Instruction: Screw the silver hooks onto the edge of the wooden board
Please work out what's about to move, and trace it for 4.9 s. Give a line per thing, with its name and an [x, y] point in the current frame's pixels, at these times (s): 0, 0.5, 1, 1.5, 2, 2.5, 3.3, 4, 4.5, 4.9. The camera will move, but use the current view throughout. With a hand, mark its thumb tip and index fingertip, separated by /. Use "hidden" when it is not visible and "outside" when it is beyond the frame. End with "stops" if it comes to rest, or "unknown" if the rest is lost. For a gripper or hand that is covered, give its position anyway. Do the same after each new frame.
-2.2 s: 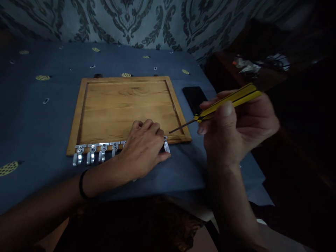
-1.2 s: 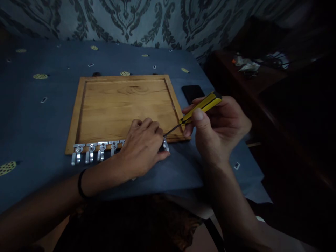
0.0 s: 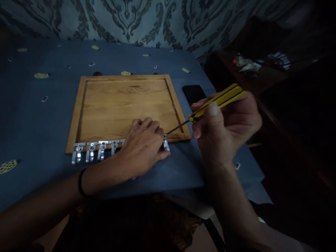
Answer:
yellow and black screwdriver: [207, 111] [195, 114] [195, 114] [196, 114] [196, 116] [198, 115] [194, 117] [200, 115] [197, 116] [195, 115]
right hand: [205, 102]/[212, 104] [190, 110]/[198, 110] [189, 110]/[200, 110] [192, 109]/[203, 109] [191, 114]/[203, 110] [193, 113]/[203, 110] [191, 116]/[192, 105] [197, 109]/[210, 109] [192, 111]/[205, 110] [198, 111]/[193, 99]

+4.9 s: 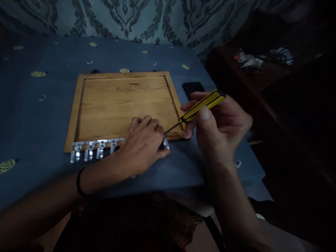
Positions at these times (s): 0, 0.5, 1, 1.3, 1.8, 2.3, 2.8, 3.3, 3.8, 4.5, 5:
yellow and black screwdriver: [195, 112] [200, 112] [201, 113] [198, 114] [192, 110] [200, 106] [195, 109] [192, 108] [204, 107] [197, 112] [196, 114]
right hand: [199, 108]/[194, 95] [197, 105]/[210, 103] [201, 106]/[212, 105] [194, 108]/[205, 107] [187, 104]/[192, 104] [201, 90]/[208, 99] [193, 98]/[203, 104] [196, 100]/[187, 95] [204, 98]/[215, 102] [194, 104]/[203, 107] [194, 109]/[196, 99]

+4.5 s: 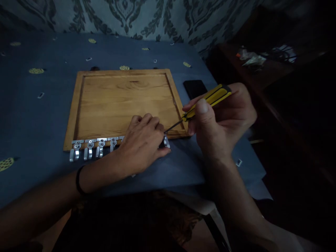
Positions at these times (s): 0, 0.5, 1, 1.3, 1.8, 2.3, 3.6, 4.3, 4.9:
right hand: [196, 101]/[205, 104] [195, 106]/[198, 96] [190, 110]/[202, 107] [198, 105]/[193, 94] [197, 104]/[195, 96] [194, 107]/[193, 98] [205, 98]/[212, 100] [202, 103]/[199, 87] [195, 105]/[205, 108]

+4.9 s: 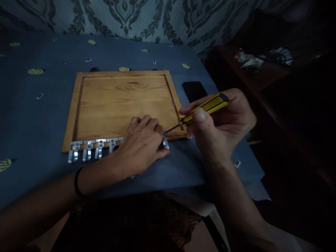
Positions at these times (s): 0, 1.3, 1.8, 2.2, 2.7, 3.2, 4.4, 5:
yellow and black screwdriver: [196, 114] [198, 113] [211, 109] [202, 112] [198, 111] [219, 109] [199, 117] [196, 117]
right hand: [194, 107]/[204, 110] [195, 110]/[195, 109] [223, 93]/[218, 102] [203, 100]/[204, 108] [202, 104]/[194, 93] [228, 100]/[223, 103] [196, 111]/[195, 112] [183, 119]/[190, 118]

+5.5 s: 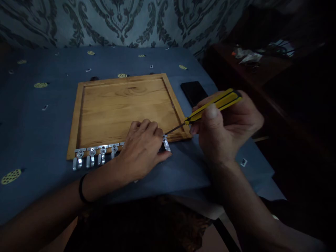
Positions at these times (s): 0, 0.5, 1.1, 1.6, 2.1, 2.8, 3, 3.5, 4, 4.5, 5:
yellow and black screwdriver: [203, 113] [195, 116] [190, 133] [191, 120] [210, 114] [195, 117] [195, 117] [190, 119] [204, 114] [196, 117] [190, 119]
right hand: [204, 106]/[200, 111] [188, 112]/[193, 117] [175, 137]/[182, 134] [182, 124]/[179, 119] [205, 111]/[202, 108] [183, 116]/[188, 120] [180, 117]/[186, 120] [189, 119]/[181, 107] [201, 110]/[208, 113] [188, 113]/[199, 115] [181, 123]/[179, 109]

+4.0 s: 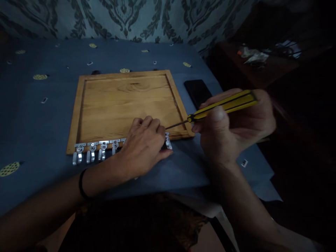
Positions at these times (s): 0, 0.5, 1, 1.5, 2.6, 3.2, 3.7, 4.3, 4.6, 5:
yellow and black screwdriver: [212, 111] [202, 115] [196, 116] [198, 115] [197, 114] [198, 116] [217, 109] [203, 114] [202, 115] [201, 116]
right hand: [209, 107]/[216, 110] [195, 109]/[205, 112] [186, 120]/[186, 105] [181, 117]/[199, 117] [182, 116]/[193, 109] [190, 118]/[199, 112] [219, 101]/[217, 101] [200, 108]/[198, 111] [197, 111]/[199, 112] [194, 115]/[195, 110]

